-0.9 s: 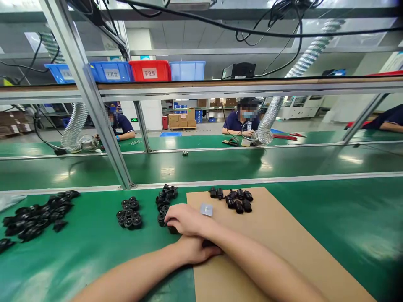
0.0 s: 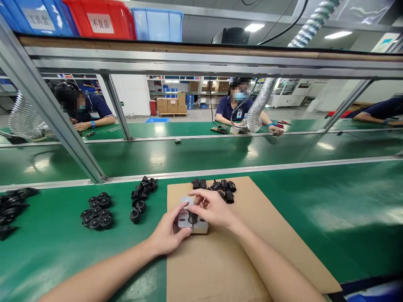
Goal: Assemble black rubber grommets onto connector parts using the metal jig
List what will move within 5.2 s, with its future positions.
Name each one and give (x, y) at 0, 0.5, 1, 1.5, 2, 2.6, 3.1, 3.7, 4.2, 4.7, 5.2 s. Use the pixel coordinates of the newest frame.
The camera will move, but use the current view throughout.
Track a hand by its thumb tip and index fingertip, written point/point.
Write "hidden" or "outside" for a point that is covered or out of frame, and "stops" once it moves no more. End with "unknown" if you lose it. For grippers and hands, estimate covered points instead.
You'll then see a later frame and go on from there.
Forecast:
slotted metal jig plate: (192, 222) (191, 225) (191, 226) (199, 248) (199, 249) (199, 250) (187, 222) (181, 221) (182, 221) stops
square metal press block: (188, 201) (188, 201) (188, 201) (186, 204) (193, 204) (192, 207) (196, 200) (189, 209) (189, 213) stops
black connector with grommet: (193, 216) (192, 214) (191, 213) (200, 242) (200, 243) (200, 244) (189, 217) hidden hidden hidden hidden
left hand: (189, 230)/(189, 204) (190, 224)/(191, 205) (190, 225)/(191, 204) (194, 264)/(203, 233) (195, 265)/(205, 235) (195, 266)/(205, 236) (187, 232)/(186, 204) (188, 227)/(182, 196) (191, 227)/(180, 194) stops
right hand: (190, 207)/(187, 197) (195, 221)/(188, 211) (192, 219)/(182, 204) (191, 217)/(177, 199) (195, 215)/(185, 197) (193, 221)/(182, 202) (193, 211)/(189, 193) (191, 223)/(183, 209) (190, 228)/(177, 206) (191, 226)/(179, 199) (193, 232)/(180, 199)

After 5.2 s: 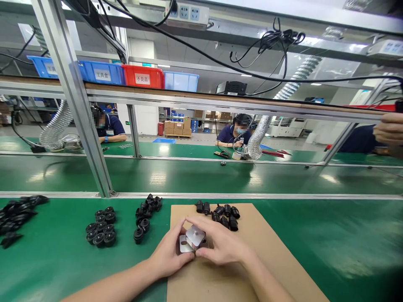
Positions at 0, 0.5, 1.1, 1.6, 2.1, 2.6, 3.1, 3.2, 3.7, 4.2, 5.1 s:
slotted metal jig plate: (188, 244) (187, 243) (185, 243) (184, 240) (192, 248) (181, 236) (192, 265) (192, 262) (192, 266) (191, 277) (191, 254)
square metal press block: (195, 236) (195, 235) (195, 235) (192, 232) (194, 236) (189, 230) (191, 246) (191, 244) (193, 247) (190, 257) (191, 238)
left hand: (194, 255)/(187, 215) (195, 254)/(186, 214) (190, 254)/(186, 213) (186, 248)/(183, 210) (190, 250)/(185, 208) (190, 241)/(181, 207) (191, 278)/(186, 212) (194, 275)/(184, 212) (191, 282)/(185, 211) (186, 293)/(192, 218) unknown
right hand: (197, 256)/(186, 218) (194, 253)/(189, 218) (194, 242)/(191, 220) (191, 243)/(189, 226) (201, 252)/(187, 229) (189, 241)/(190, 228) (197, 264)/(182, 238) (197, 259)/(182, 237) (200, 273)/(187, 239) (196, 276)/(183, 252) (196, 258)/(188, 230)

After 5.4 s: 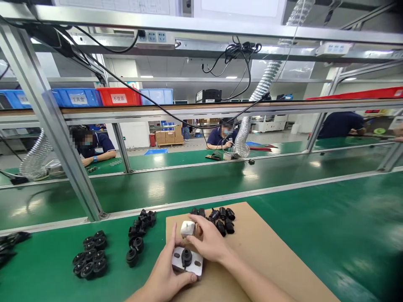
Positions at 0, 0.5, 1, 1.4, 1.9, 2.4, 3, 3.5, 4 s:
slotted metal jig plate: (188, 262) (185, 263) (190, 264) (195, 278) (194, 276) (194, 266) stops
black connector with grommet: (186, 257) (187, 257) (201, 228) hidden hidden hidden (202, 229) stops
black connector with grommet: (138, 244) (138, 244) (138, 244) (138, 244) (155, 234) (199, 238) (205, 246) stops
left hand: (190, 278)/(175, 224) (190, 280)/(177, 226) (196, 291)/(189, 233) outside/(201, 258) outside/(198, 256) (193, 286)/(194, 252) (194, 283)/(193, 251) (193, 279)/(195, 257) (193, 277)/(195, 256)
right hand: (190, 239)/(187, 218) (188, 256)/(180, 246) (203, 218)/(200, 204) (171, 232)/(165, 230) (158, 225)/(154, 212) (197, 225)/(194, 217) (207, 233)/(200, 229) (218, 245)/(205, 235) (212, 241)/(206, 237)

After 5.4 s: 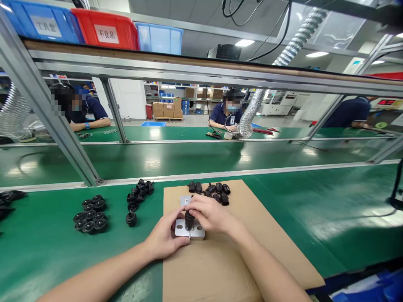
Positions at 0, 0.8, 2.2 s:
black connector with grommet: (190, 220) (189, 215) (193, 232)
left hand: (188, 240)/(188, 207) (188, 226)/(185, 204) (190, 249)/(193, 226)
right hand: (193, 210)/(185, 213) (191, 221)/(183, 209) (189, 211)/(185, 192)

